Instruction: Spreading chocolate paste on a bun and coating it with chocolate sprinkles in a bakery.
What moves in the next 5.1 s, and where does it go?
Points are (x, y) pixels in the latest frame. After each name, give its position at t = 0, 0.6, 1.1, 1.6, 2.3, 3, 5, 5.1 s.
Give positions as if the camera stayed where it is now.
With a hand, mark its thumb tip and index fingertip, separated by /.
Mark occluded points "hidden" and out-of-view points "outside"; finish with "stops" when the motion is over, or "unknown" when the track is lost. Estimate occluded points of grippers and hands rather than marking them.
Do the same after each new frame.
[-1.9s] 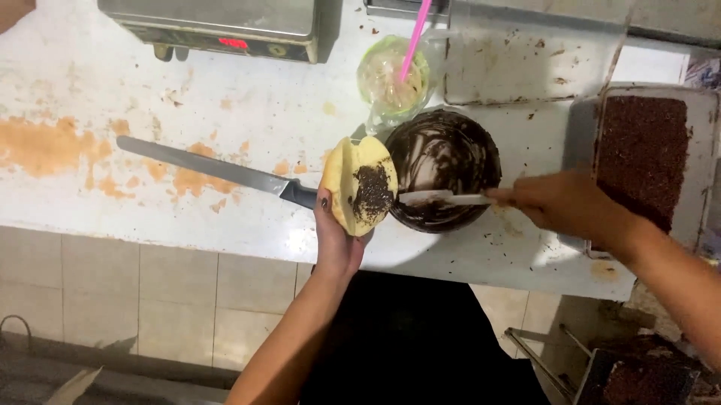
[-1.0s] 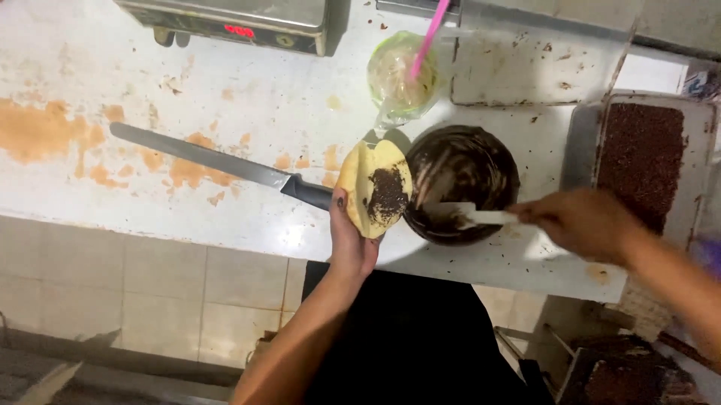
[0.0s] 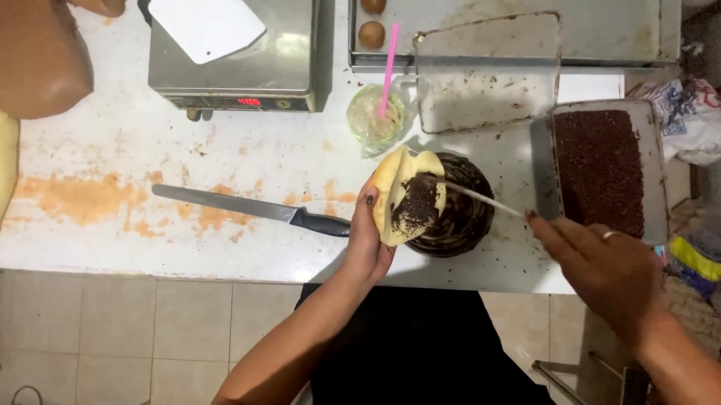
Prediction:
split bread bun: (407, 197) (407, 204) (403, 196) (404, 198) (389, 181) (396, 178) (376, 137) (382, 154)
white spatula: (496, 204) (512, 184) (494, 206) (492, 208) (460, 227) (493, 209) (512, 157) (512, 172)
left hand: (373, 184)/(391, 166) (371, 193)/(390, 177) (376, 190)/(383, 170) (382, 204)/(378, 177) (352, 177)/(369, 150) (362, 175)/(370, 158) (346, 137)/(354, 114) (346, 139)/(358, 114)
right hand: (547, 231)/(532, 217) (562, 209)/(554, 213) (555, 234)/(531, 222) (547, 233)/(532, 215) (516, 261)/(484, 246) (569, 247)/(526, 235) (545, 171)/(534, 154) (537, 171)/(526, 157)

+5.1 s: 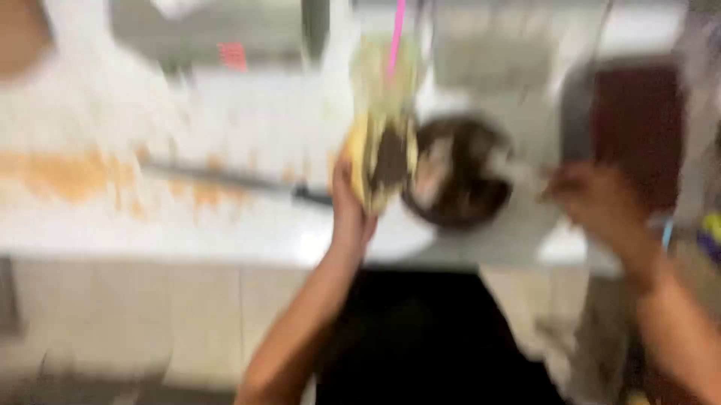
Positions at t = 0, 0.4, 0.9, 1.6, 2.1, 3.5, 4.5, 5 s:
split bread bun: (383, 158) (382, 190) (368, 194) (370, 202) (387, 219) (409, 190) (406, 218) (391, 220)
white spatula: (523, 174) (465, 211) (480, 201) (507, 210) (475, 252) (532, 240) (546, 207) (555, 244)
left hand: (345, 144)/(358, 115) (349, 179)/(355, 159) (333, 192)/(362, 171) (335, 201)/(363, 179) (351, 219)/(376, 200) (366, 183)/(391, 156) (357, 207)/(387, 188) (347, 212)/(371, 182)
right hand: (550, 174)/(538, 158) (497, 223)/(484, 213) (518, 216)/(505, 208) (554, 220)/(536, 207) (510, 268)/(499, 255) (626, 290)/(568, 257) (651, 243)/(593, 222) (670, 240)/(634, 225)

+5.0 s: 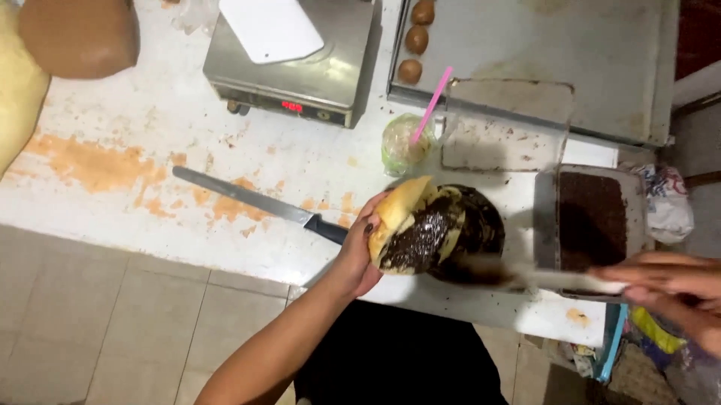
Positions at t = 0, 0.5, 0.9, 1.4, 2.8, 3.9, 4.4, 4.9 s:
split bread bun: (413, 227) (385, 216) (385, 200) (403, 198) (403, 193) (419, 217) (427, 221) (412, 202)
white spatula: (541, 279) (554, 243) (474, 239) (501, 246) (500, 242) (508, 232) (528, 228) (510, 242)
left hand: (380, 211)/(397, 193) (351, 205)/(370, 184) (354, 194)/(368, 182) (374, 135)/(398, 124) (374, 188)/(398, 175) (396, 228)/(429, 205) (407, 229)/(444, 199) (390, 209)/(424, 190)
right hand: (636, 284)/(608, 269) (613, 261)/(590, 245) (494, 265)/(488, 252) (546, 203)/(540, 204) (549, 270)/(530, 252) (561, 260)/(527, 248) (594, 272)/(554, 254) (556, 281)/(531, 267)

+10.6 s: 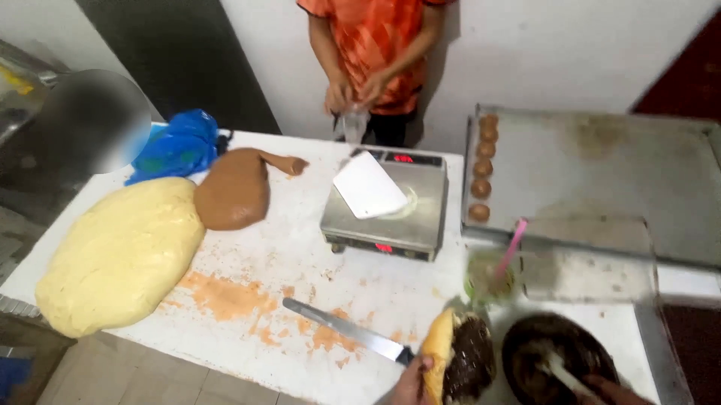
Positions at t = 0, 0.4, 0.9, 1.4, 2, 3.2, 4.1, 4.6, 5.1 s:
split bread bun: (457, 359) (441, 358) (455, 371) (483, 352) (535, 381) (533, 372) (529, 374) (499, 367) (517, 368)
white spatula: hidden outside (581, 394) (617, 404) outside outside outside outside (591, 388)
left hand: (390, 317)/(403, 292) (416, 371)/(441, 352) (433, 371)/(457, 352) (470, 357)/(485, 333) (516, 382)/(529, 354) (518, 376)/(531, 347) (510, 375)/(527, 353) (485, 369)/(499, 349) (498, 368)/(517, 352)

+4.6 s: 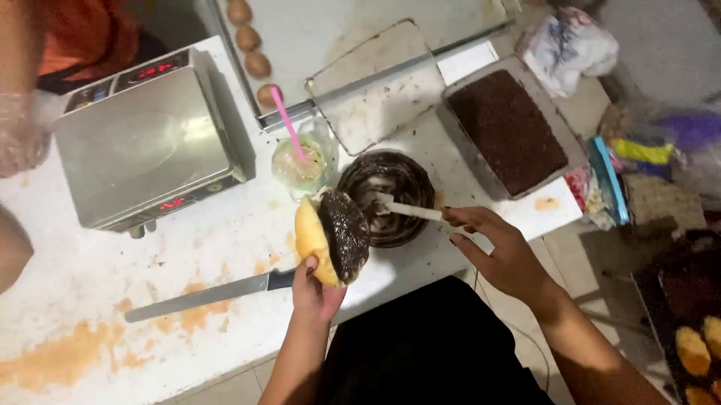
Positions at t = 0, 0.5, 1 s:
white spatula: (415, 210) (389, 211) (372, 202)
left hand: (318, 250)/(328, 221) (323, 243)/(340, 215) (295, 240)/(320, 224)
right hand: (455, 236)/(446, 211) (406, 241)/(397, 214) (389, 216)/(382, 197)

